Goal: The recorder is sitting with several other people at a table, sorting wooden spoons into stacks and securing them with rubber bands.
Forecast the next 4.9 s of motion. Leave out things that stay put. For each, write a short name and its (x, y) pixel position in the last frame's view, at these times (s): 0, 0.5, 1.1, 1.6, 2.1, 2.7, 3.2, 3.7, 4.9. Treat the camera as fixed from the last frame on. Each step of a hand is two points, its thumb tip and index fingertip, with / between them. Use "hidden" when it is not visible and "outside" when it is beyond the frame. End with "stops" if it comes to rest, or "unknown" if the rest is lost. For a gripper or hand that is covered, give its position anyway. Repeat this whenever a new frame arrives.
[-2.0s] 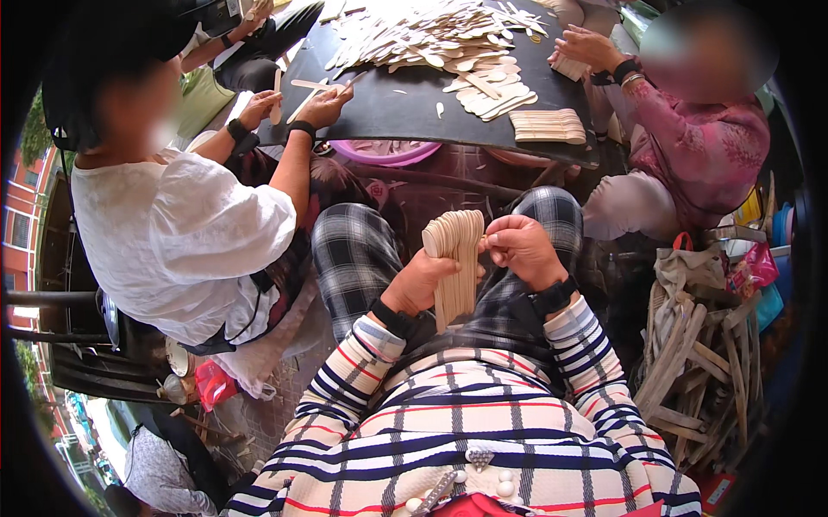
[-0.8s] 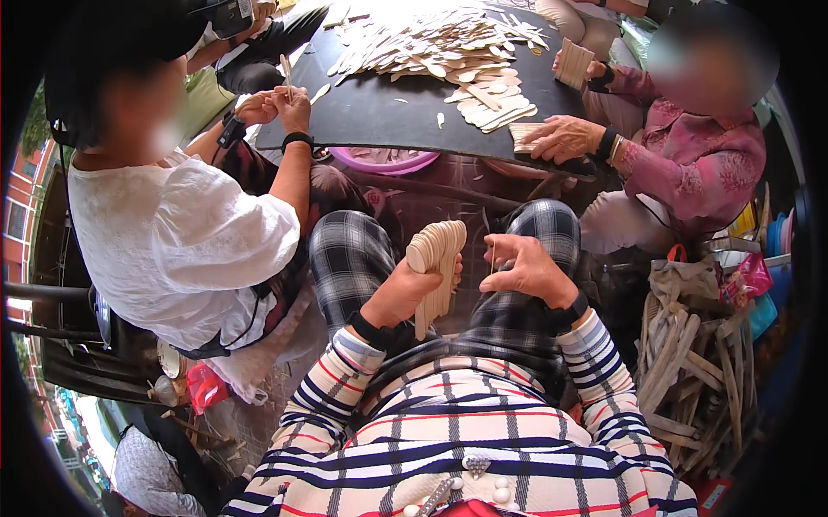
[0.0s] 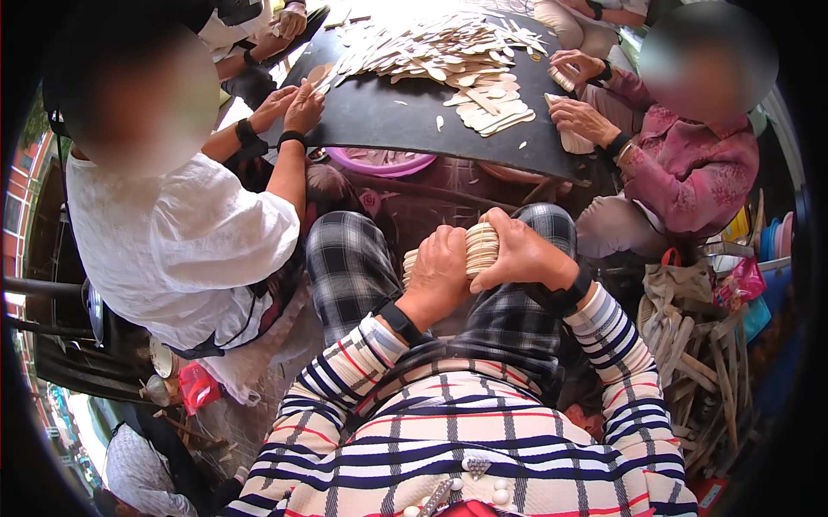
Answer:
bundle of wooden spoons: (450, 256) (452, 251) (450, 229) (448, 194) (439, 192) (423, 221) (425, 230) stops
yellow rubber band: hidden hidden (456, 240) (473, 206) (466, 211) hidden hidden hidden hidden
left hand: (472, 271)/(465, 233) (472, 258)/(467, 227) (463, 230)/(446, 217) (462, 199)/(442, 192) (455, 195)/(427, 183) (441, 218)/(427, 195) (440, 231)/(433, 201) (443, 233)/(444, 206) (445, 241)/(452, 210)
right hand: (476, 288)/(481, 228) (469, 278)/(459, 254) (462, 264)/(444, 259) (503, 188)/(477, 187) (497, 178)/(471, 185) (455, 208)/(451, 217) (470, 197)/(454, 211) (484, 199)/(459, 206) (492, 204)/(463, 209)

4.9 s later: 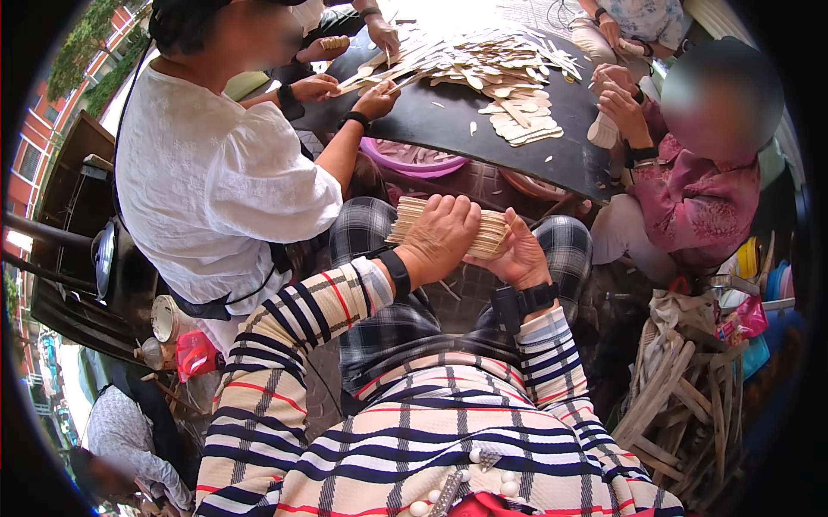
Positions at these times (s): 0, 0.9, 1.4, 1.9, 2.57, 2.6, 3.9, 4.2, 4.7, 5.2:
bundle of wooden spoons: (450, 229) (483, 237) (480, 219) (469, 201) (460, 217) (461, 218) (479, 184) (473, 151) (472, 140) (470, 142)
yellow rubber band: hidden hidden hidden (486, 211) hidden hidden (481, 186) (469, 148) hidden hidden
left hand: (464, 237)/(475, 208) (493, 246)/(496, 216) (484, 227)/(482, 208) (477, 216)/(466, 197) (475, 218)/(474, 196) (476, 220)/(476, 198) (481, 179)/(491, 162) (447, 133)/(455, 126) (464, 168)/(457, 110) (460, 169)/(458, 112)
right hand: (514, 207)/(485, 210) (528, 199)/(511, 206) (497, 195)/(492, 206) (493, 211)/(486, 207) (489, 211)/(489, 204) (491, 211)/(491, 204) (483, 232)/(503, 188) (498, 182)/(499, 153) (484, 164)/(487, 127) (473, 183)/(485, 128)

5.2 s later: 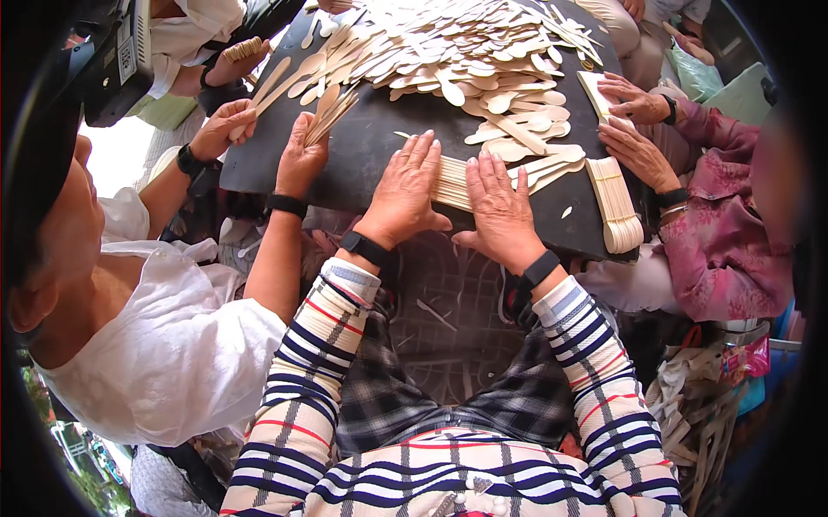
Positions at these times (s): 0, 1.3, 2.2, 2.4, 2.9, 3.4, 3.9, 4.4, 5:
bundle of wooden spoons: (453, 182) (492, 171) (511, 164) (511, 160) (517, 164) (491, 132) (416, 101) (460, 171) (456, 180)
left hand: (441, 222)/(433, 140) (506, 210)/(486, 153) (510, 210)/(494, 149) (513, 202)/(492, 151) (512, 212)/(497, 153) (478, 183)/(460, 131) (431, 155)/(407, 121) (419, 191)/(425, 159) (437, 218)/(436, 155)
right hand: (460, 239)/(474, 161) (501, 153)/(493, 101) (558, 156)/(562, 90) (496, 192)/(513, 111) (512, 176)/(524, 110) (553, 151)/(554, 124) (476, 162)/(466, 163) (524, 187)/(519, 116) (460, 233)/(473, 160)

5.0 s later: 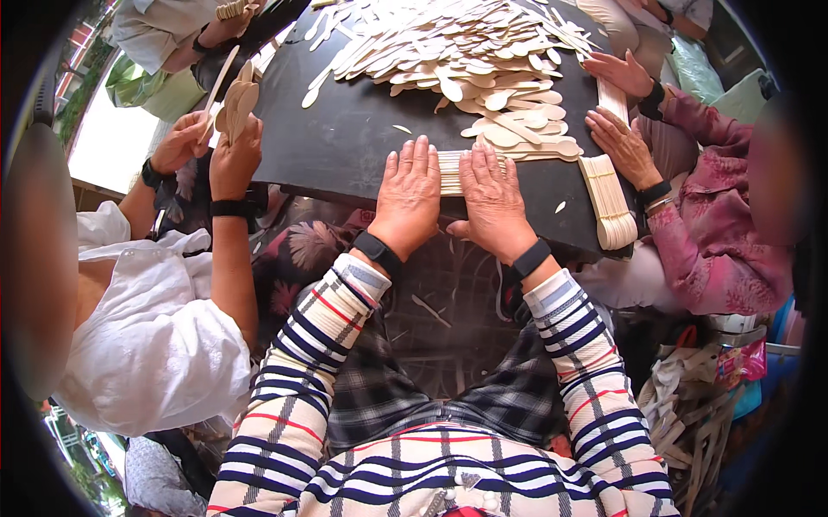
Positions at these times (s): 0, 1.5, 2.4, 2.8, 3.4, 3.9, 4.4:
bundle of wooden spoons: (450, 173) (440, 175) (434, 176) (444, 122) (444, 123) (454, 170) (442, 178)
yellow rubber band: hidden (422, 172) (421, 175) (426, 173) (434, 170) (442, 167) (428, 176)
left hand: (431, 211)/(431, 148) (420, 222)/(413, 159) (414, 200)/(403, 144) (452, 158)/(449, 67) (449, 157)/(456, 81) (425, 187)/(412, 125) (424, 225)/(421, 147)
right hand: (454, 226)/(467, 154) (450, 233)/(456, 169) (451, 230)/(464, 161) (445, 173)/(455, 118) (432, 171)/(446, 140) (490, 186)/(494, 166) (446, 233)/(464, 161)

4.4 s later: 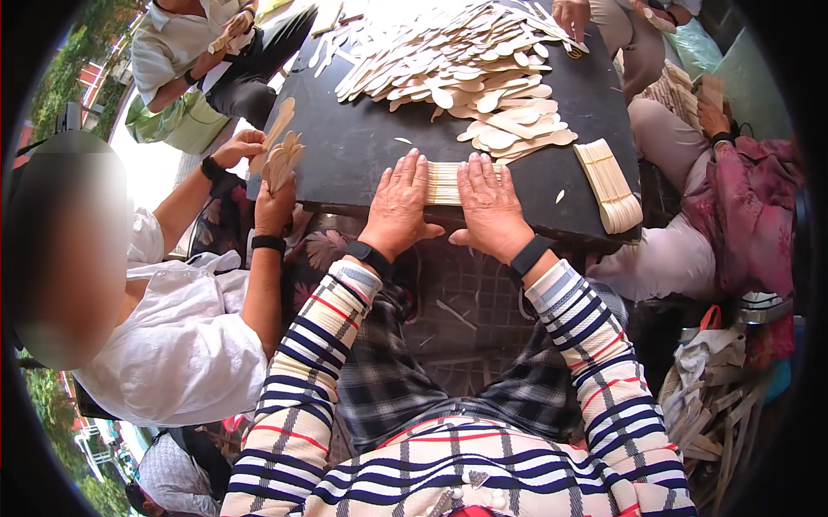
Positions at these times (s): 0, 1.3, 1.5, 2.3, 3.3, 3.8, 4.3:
bundle of wooden spoons: (446, 184) (434, 174) (429, 169) (446, 165) (449, 168) (442, 179) (452, 187)
yellow rubber band: (433, 184) (436, 175) (434, 173) (447, 167) (446, 168) (435, 177) hidden
left hand: (435, 230)/(423, 157) (420, 193)/(397, 136) (419, 194)/(398, 134) (423, 178)/(412, 131) (424, 166)/(432, 153) (416, 167)/(419, 160) (443, 220)/(428, 151)
right hand: (456, 235)/(465, 165) (483, 208)/(479, 164) unknown

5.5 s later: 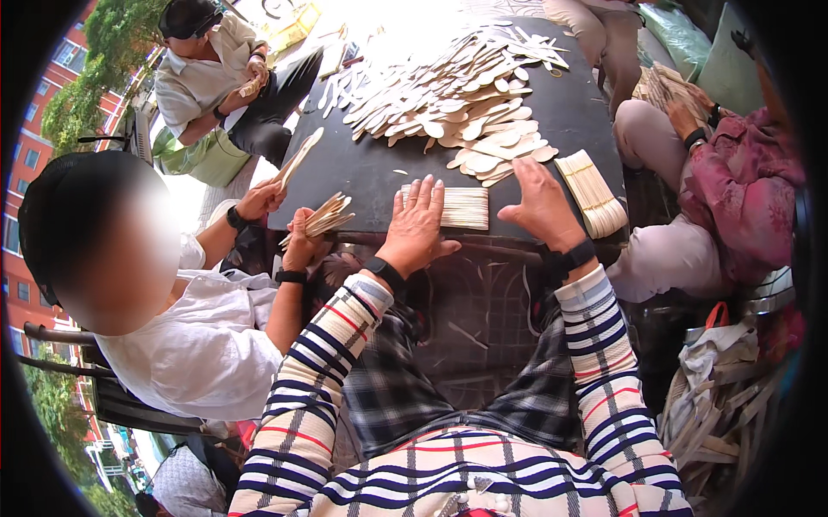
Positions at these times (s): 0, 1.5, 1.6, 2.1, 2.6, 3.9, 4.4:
single wooden spoon: (493, 151) (493, 151) (493, 151) (485, 156) (462, 154) (428, 173) (436, 194)
left hand: (450, 246)/(441, 183) (436, 239)/(415, 183) (430, 240)/(417, 187) (441, 235)/(425, 180) (427, 177)/(426, 170) (421, 171)/(429, 157) (444, 190)/(453, 190)
right hand: (502, 215)/(512, 169) (485, 216)/(482, 209) (483, 203)/(485, 193) (509, 160)/(509, 159) (501, 168)/(505, 170) (473, 183)/(471, 185) (456, 188)/(462, 190)

